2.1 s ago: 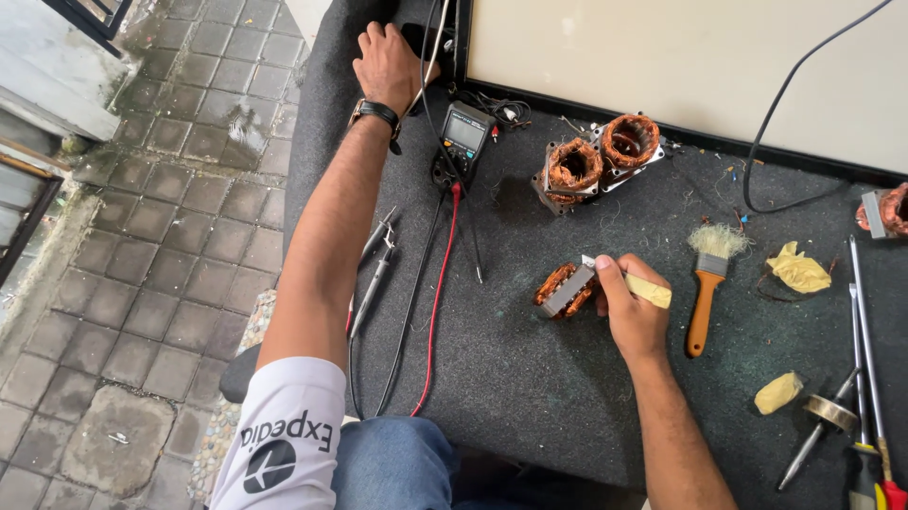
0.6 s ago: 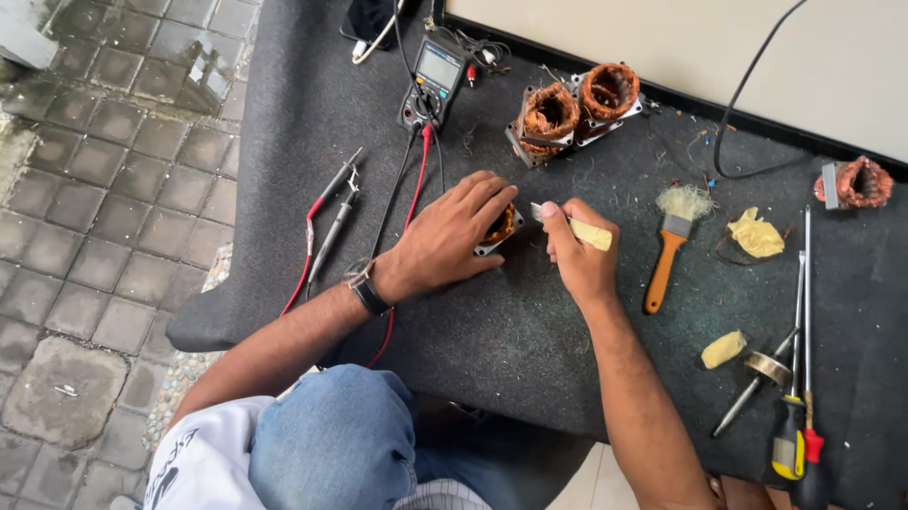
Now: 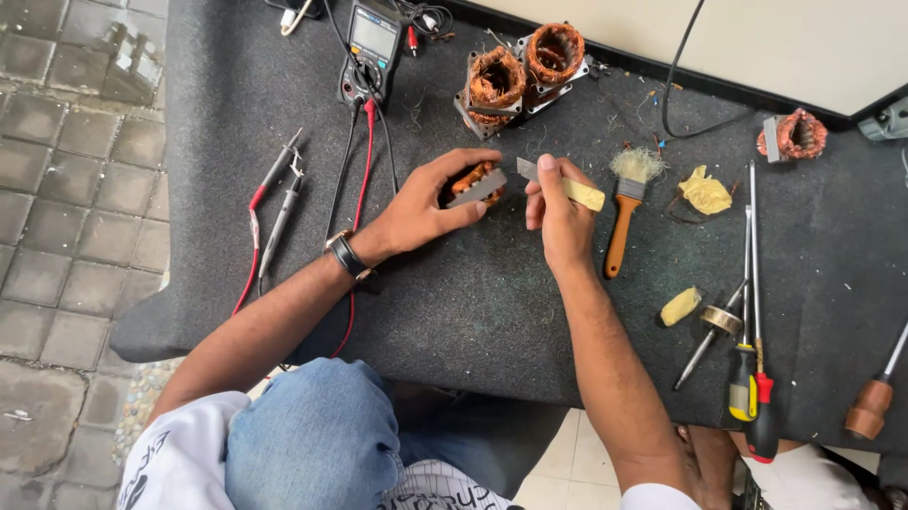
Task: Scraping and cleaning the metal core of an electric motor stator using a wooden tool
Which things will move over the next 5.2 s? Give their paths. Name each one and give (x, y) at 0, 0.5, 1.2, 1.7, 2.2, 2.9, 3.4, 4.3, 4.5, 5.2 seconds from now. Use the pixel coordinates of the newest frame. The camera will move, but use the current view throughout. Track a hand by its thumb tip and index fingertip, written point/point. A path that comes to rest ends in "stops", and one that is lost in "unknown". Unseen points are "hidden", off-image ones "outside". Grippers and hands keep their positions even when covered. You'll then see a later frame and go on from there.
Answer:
copper-wound motor stator: (475, 187) (472, 229) (435, 211) (465, 208) stops
scraper blade with yellow taped handle: (565, 186) (561, 194) (526, 211) (540, 212) (543, 206) (529, 212) (511, 228) (533, 214) (508, 232) (514, 228)
left hand: (485, 211)/(499, 156) (466, 264)/(486, 210) (415, 251)/(444, 150) (469, 237)/(479, 141) (465, 236)/(475, 139) (467, 233)/(477, 140) (467, 234)/(477, 143) stops
right hand: (546, 159)/(529, 189) (531, 168)/(521, 199) (488, 194)/(489, 223) (504, 187)/(500, 219) (507, 184)/(503, 217) (495, 194)/(493, 223) (470, 203)/(480, 230) (498, 187)/(499, 217) (471, 205)/(478, 232) (474, 205)/(479, 234)

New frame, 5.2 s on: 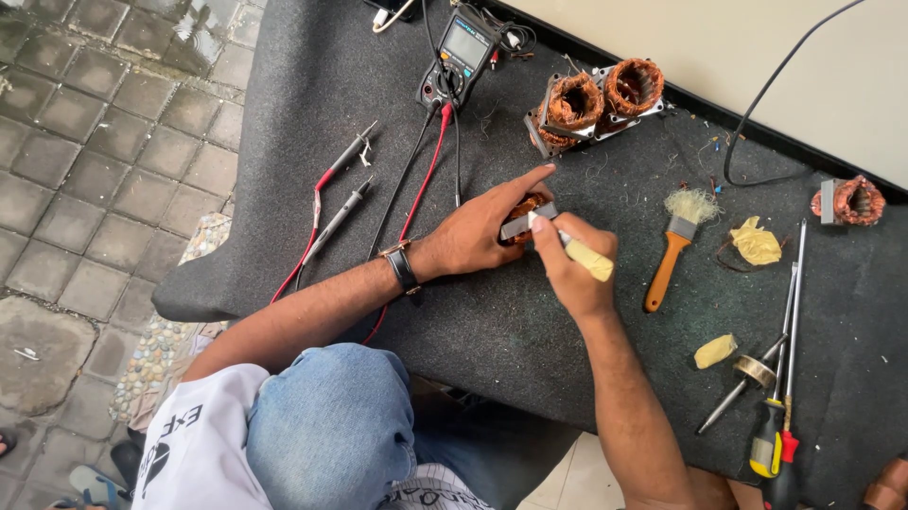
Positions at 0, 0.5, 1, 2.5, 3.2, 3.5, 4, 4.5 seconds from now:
scraper blade with yellow taped handle: (573, 248) (581, 244) (575, 247) (582, 243) (584, 240) (594, 238) (565, 251) (592, 237)
right hand: (538, 220)/(537, 248) (549, 214)/(546, 244) (539, 219)/(537, 249) (550, 213)/(546, 243) (553, 214)/(546, 243) (558, 211)/(551, 241) (530, 223)/(528, 252) (556, 211)/(552, 240)

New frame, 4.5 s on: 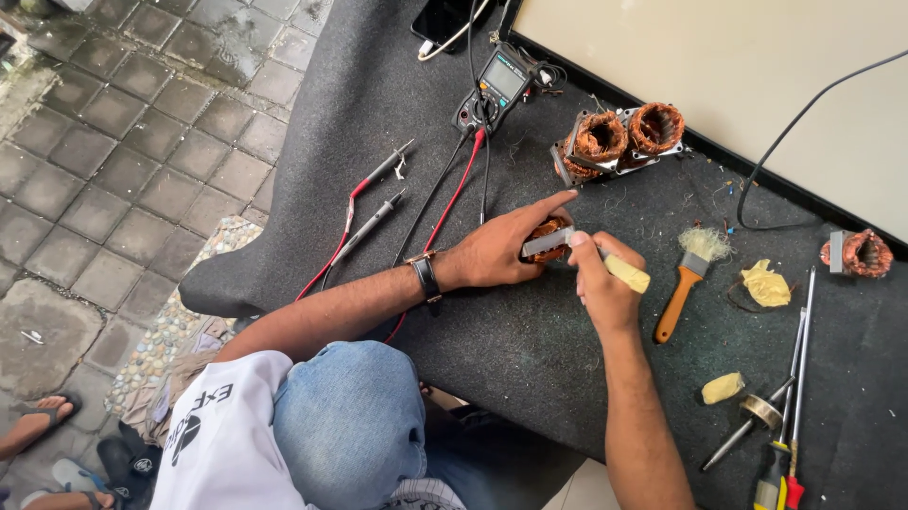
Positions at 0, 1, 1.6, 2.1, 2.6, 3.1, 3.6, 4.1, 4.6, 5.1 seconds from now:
scraper blade with yellow taped handle: (610, 262) (606, 264) (580, 272) (616, 260) (580, 273) (591, 271) (607, 265) (574, 276) (587, 271) (600, 267)
right hand: (577, 235)/(570, 262) (572, 237)/(566, 263) (548, 244)/(546, 269) (584, 232)/(576, 258) (548, 247)/(542, 272) (557, 242)/(552, 268) (576, 235)/(567, 260) (542, 247)/(538, 273) (556, 243)/(550, 267) (568, 235)/(560, 262)

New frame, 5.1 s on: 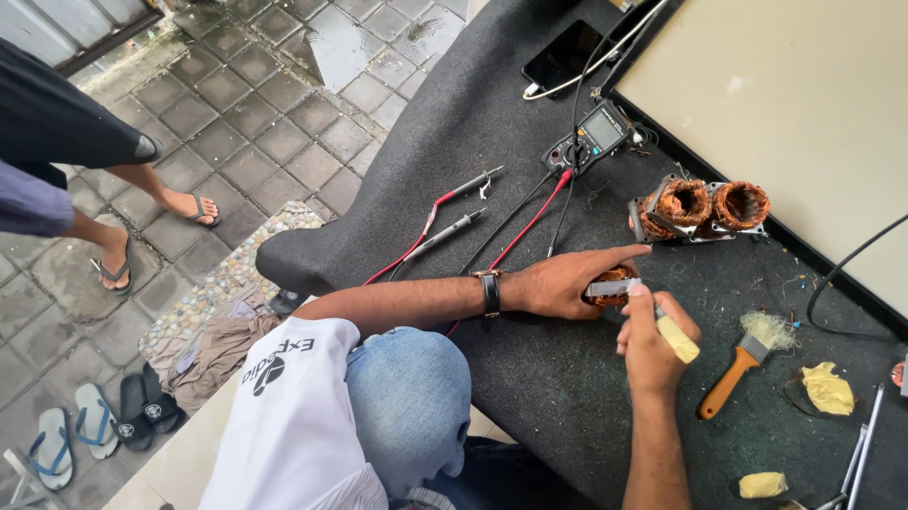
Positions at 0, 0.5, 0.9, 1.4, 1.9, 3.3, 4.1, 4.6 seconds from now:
scraper blade with yellow taped handle: (664, 324) (634, 326) (640, 324) (668, 323) (645, 325) (661, 323) (633, 326) (679, 326)
right hand: (638, 286)/(623, 310) (608, 292)/(599, 317) (613, 292)/(603, 315) (643, 289)/(629, 310) (618, 291)/(606, 313) (637, 285)/(623, 309) (611, 290)/(601, 313) (655, 290)/(640, 311)

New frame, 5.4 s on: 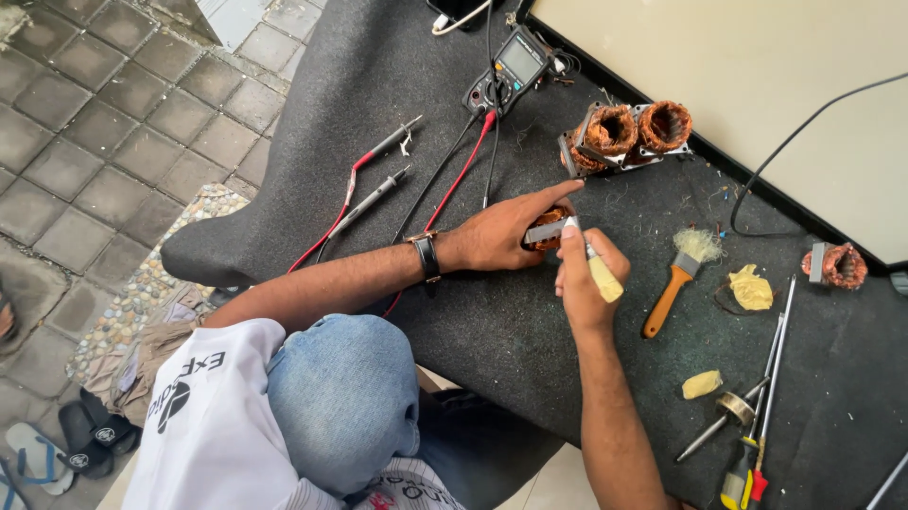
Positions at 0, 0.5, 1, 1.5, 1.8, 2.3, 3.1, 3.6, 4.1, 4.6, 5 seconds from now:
scraper blade with yellow taped handle: (594, 262) (567, 270) (595, 261) (568, 270) (581, 266) (572, 268) (597, 264) (577, 269) (583, 264) (584, 265) (570, 268)
right hand: (570, 230)/(559, 254) (540, 237)/(533, 265) (571, 229)/(558, 254) (542, 237)/(533, 264) (558, 233)/(546, 259) (547, 234)/(537, 263) (575, 230)/(558, 255) (554, 234)/(540, 260) (561, 234)/(549, 256) (561, 233)/(547, 258) (546, 235)/(536, 261)

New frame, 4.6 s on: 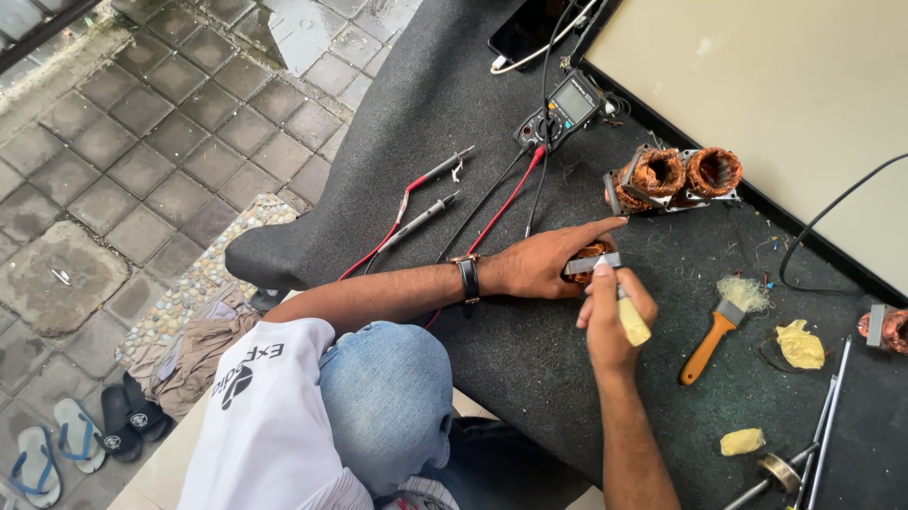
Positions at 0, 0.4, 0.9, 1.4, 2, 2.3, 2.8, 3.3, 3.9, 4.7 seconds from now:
scraper blade with yellow taped handle: (624, 302) (610, 304) (639, 301) (605, 307) (631, 301) (641, 299) (598, 307) (638, 300) (644, 298) (618, 301)
right hand: (603, 268)/(587, 291) (588, 269)/(576, 294) (617, 267)/(601, 291) (585, 273)/(570, 291) (609, 267)/(591, 288) (619, 267)/(602, 290) (577, 271)/(567, 298) (615, 266)/(599, 288) (623, 264)/(606, 286) (599, 264)/(584, 289)

